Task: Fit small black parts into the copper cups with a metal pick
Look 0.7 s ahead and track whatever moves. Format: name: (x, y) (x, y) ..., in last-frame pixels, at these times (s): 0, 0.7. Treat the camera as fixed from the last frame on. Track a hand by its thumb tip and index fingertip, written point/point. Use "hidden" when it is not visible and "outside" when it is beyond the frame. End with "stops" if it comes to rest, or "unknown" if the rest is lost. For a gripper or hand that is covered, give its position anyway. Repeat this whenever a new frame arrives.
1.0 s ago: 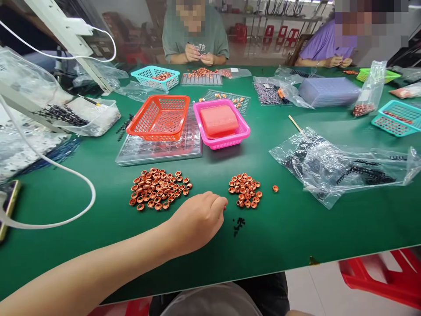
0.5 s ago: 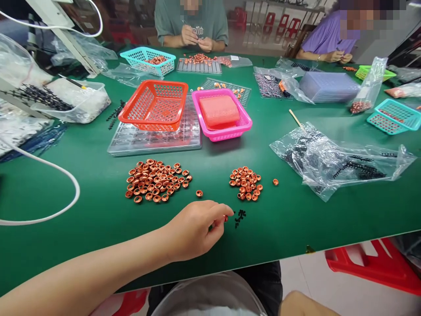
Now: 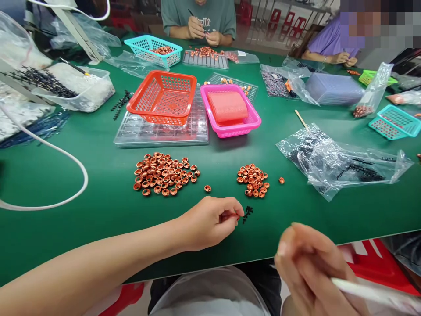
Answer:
left hand: (233, 219)/(242, 221) (245, 221)/(253, 221)

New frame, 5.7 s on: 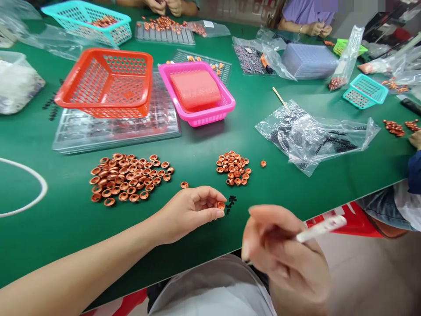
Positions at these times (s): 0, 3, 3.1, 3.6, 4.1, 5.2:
metal tweezers: (316, 231) hidden (327, 228) (276, 208) hidden (262, 213)
small copper cup: (220, 205) (221, 207) (221, 206) (218, 196) stops
left hand: (228, 212)/(225, 205) (223, 213)/(223, 210) (222, 211)/(223, 209) (219, 201)/(221, 199) (217, 197)/(220, 195) (217, 199)/(219, 196)

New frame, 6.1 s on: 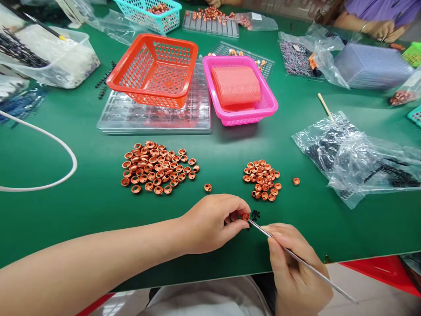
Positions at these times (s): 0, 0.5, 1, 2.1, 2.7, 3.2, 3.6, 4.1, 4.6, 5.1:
metal tweezers: (298, 256) (299, 261) (298, 264) (289, 266) (297, 271) stops
left hand: (246, 224)/(249, 218) (246, 225)/(248, 218) (247, 224)/(248, 221) (248, 223)/(248, 223) (249, 229)/(249, 227) stops

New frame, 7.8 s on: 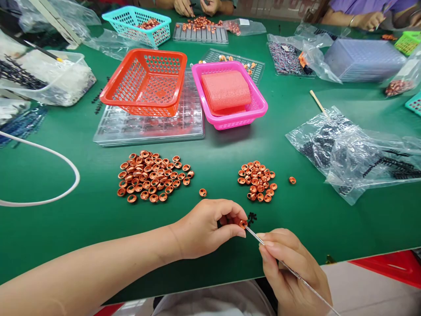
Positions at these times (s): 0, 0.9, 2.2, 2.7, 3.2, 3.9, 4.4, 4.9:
metal tweezers: (291, 271) (296, 272) hidden hidden (322, 274) (275, 301) (263, 293) (261, 287)
small copper cup: (243, 224) (243, 224) (243, 222) (243, 227) (243, 227) (245, 240) (244, 248) (234, 232)
left hand: (246, 231)/(246, 226) (245, 231)/(245, 228) (245, 231)/(245, 224) (245, 236)/(246, 226) (245, 235)/(247, 226) (247, 252)/(248, 243) (247, 258)/(249, 253) (236, 239)/(237, 235)

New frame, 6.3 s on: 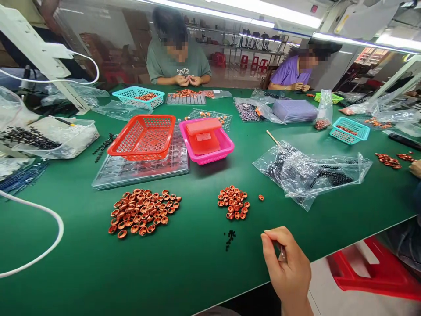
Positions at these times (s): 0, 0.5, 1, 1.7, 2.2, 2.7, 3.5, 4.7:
metal tweezers: (282, 255) (278, 251) (278, 249) (275, 251) (291, 246) (292, 250) (264, 252) (268, 262)
right hand: (266, 238)/(265, 238) (261, 238)/(261, 236) (259, 238)/(261, 236) (259, 238)/(259, 238) (280, 241)/(269, 238) (271, 243)/(265, 239) (247, 250)/(245, 243) (248, 254)/(247, 250)

